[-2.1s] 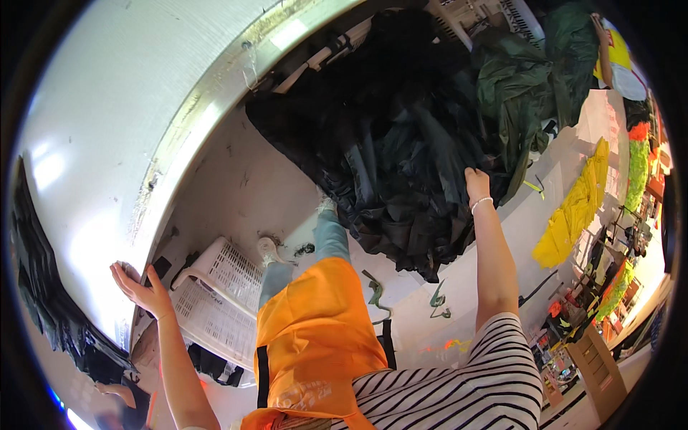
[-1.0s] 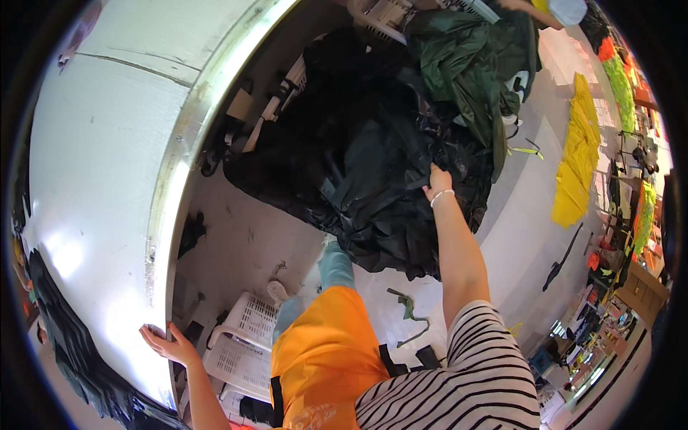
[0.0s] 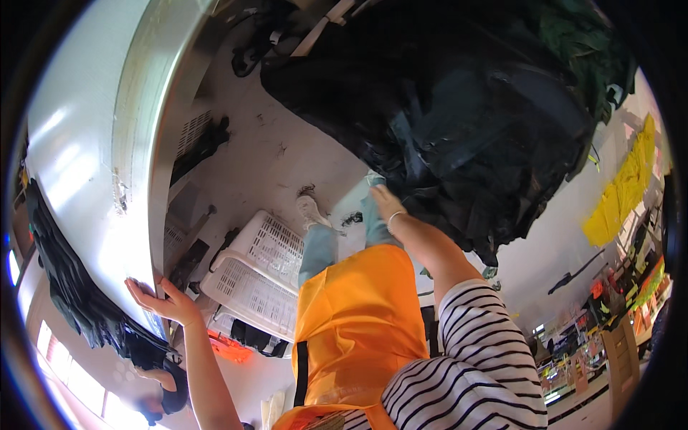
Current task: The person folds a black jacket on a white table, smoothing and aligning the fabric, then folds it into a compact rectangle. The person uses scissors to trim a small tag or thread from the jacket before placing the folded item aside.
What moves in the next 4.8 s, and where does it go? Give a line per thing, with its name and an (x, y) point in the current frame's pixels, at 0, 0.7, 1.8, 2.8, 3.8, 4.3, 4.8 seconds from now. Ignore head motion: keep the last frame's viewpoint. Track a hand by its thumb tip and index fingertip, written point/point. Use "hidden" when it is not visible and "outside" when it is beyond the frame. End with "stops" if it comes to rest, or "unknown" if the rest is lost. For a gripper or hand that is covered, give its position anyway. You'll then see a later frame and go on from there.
black jacket: hidden (420, 207) (570, 277) (392, 279) outside hidden hidden
left hand: (158, 277)/(129, 281) (166, 269)/(133, 276) (337, 278)/(292, 243) (407, 343)/(402, 333) outside unknown
right hand: (374, 222)/(375, 213) (431, 264)/(436, 257) unknown

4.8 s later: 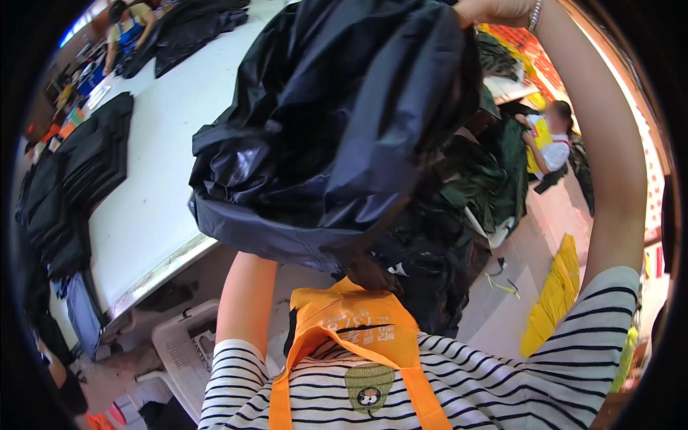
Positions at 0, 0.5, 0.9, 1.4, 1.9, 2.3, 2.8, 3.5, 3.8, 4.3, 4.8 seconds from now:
black jacket: (333, 134) (268, 160) (230, 225) (243, 285) (252, 341) (241, 383) (220, 317) (184, 136) (249, 162) (257, 175) (249, 175)
left hand: (350, 133)/(350, 120) (234, 176)/(235, 166) (214, 221)/(216, 211) (176, 302)/(157, 291) (171, 426)/outside outside (165, 427)/(153, 421) (89, 167)/(81, 162) (169, 153)/(167, 151) (193, 161)/(187, 164) (240, 148)/(232, 131)
right hand: (453, 27)/(431, 16) (429, 103)/(416, 74) (322, 215)/(299, 203) (277, 256)/(284, 255) (335, 245)/(312, 230) (317, 344)/(294, 345) (310, 203)/(301, 192) (347, 3)/(357, 2) (309, 77)/(313, 74) (306, 105)/(314, 104) (262, 141)/(261, 129)

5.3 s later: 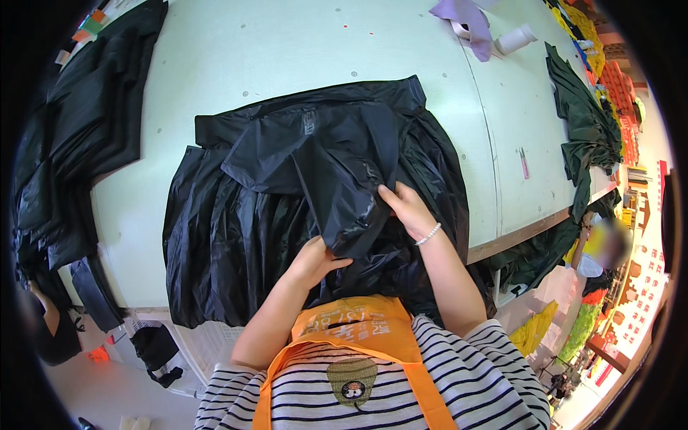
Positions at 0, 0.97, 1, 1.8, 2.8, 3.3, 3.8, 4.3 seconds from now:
black jacket: (317, 199) (336, 213) (338, 212) (312, 208) (287, 210) (289, 217) (289, 213) (306, 215)
left hand: (329, 228)/(344, 230) (317, 222)/(312, 236) (317, 221)/(310, 234) (264, 235)/(271, 209) (352, 217)/(352, 199) (341, 189)/(332, 172) (300, 231)/(287, 221) (274, 187)/(267, 174)
right hand: (381, 184)/(378, 192) (297, 212)/(307, 219) (296, 205)/(306, 214) (383, 175)/(369, 169) (395, 151)/(397, 151) (426, 137)/(420, 136) (389, 163)/(401, 160) (321, 197)/(326, 184)

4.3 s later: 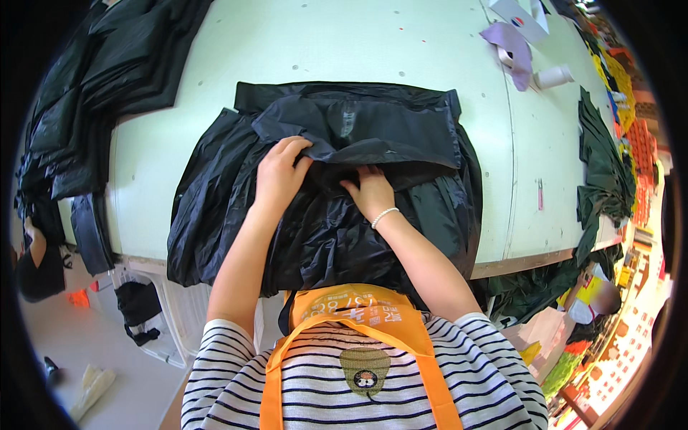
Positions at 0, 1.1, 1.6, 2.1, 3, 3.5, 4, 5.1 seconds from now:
left hand: (309, 158)/(305, 143) (307, 171)/(289, 140) (260, 167)/(241, 156) (241, 138)/(239, 129) (259, 150)/(240, 149) (268, 134)/(252, 120) (351, 180)/(361, 155) (346, 161)/(340, 153)
right hand: (348, 181)/(355, 170) (347, 237)/(352, 234) (436, 161)/(446, 154) (470, 137)/(470, 134) (435, 176)/(443, 172) (348, 180)/(344, 158) (367, 196)/(368, 172) (353, 168)/(357, 160)

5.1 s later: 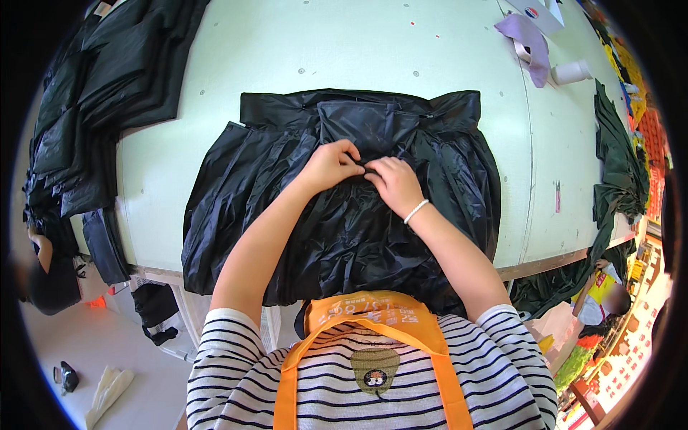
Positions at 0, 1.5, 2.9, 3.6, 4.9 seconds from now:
black jacket: (346, 202) (351, 194) (354, 190) (354, 192) (366, 188)
left hand: (360, 170)/(354, 162) (360, 132)/(358, 122) (352, 100)/(353, 90) (323, 98)/(323, 94) (410, 130)/(414, 107)
right hand: (368, 177)/(372, 169) (375, 133)/(376, 127) (370, 131)/(370, 126) (368, 112)/(367, 110) (428, 116)/(428, 110)

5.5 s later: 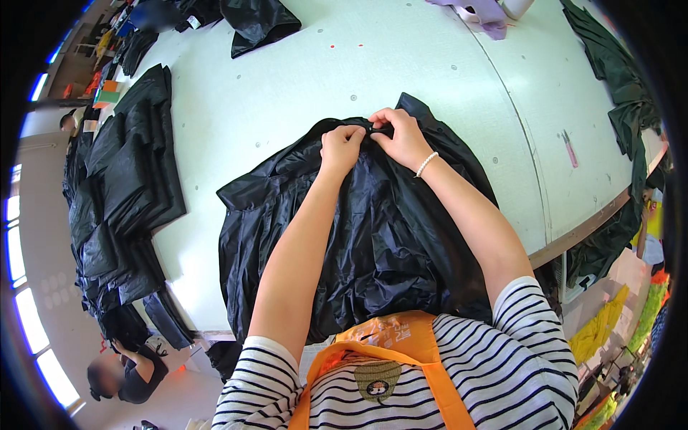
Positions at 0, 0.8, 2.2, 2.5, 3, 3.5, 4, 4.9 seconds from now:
black jacket: (355, 226) (358, 225) (363, 224) (355, 229) (309, 267) (269, 304) (251, 310) (253, 312)
small pink thread scissors: (570, 149) (570, 149) (570, 144) (552, 149) (237, 258) (179, 281) (174, 287) (170, 291)
left hand: (367, 131)/(363, 131) (364, 121)/(358, 124) (246, 221)/(250, 228) (264, 214)/(254, 214) (244, 228)/(244, 220) (233, 250)/(232, 244) (226, 248)/(216, 254) (223, 250)/(213, 258)
right hand: (375, 132)/(376, 128) (376, 127)/(375, 123) (564, 151)/(571, 145) (548, 154)/(551, 155) (274, 221)/(266, 210) (226, 245)/(217, 221) (218, 252)/(216, 237) (213, 251)/(206, 238)

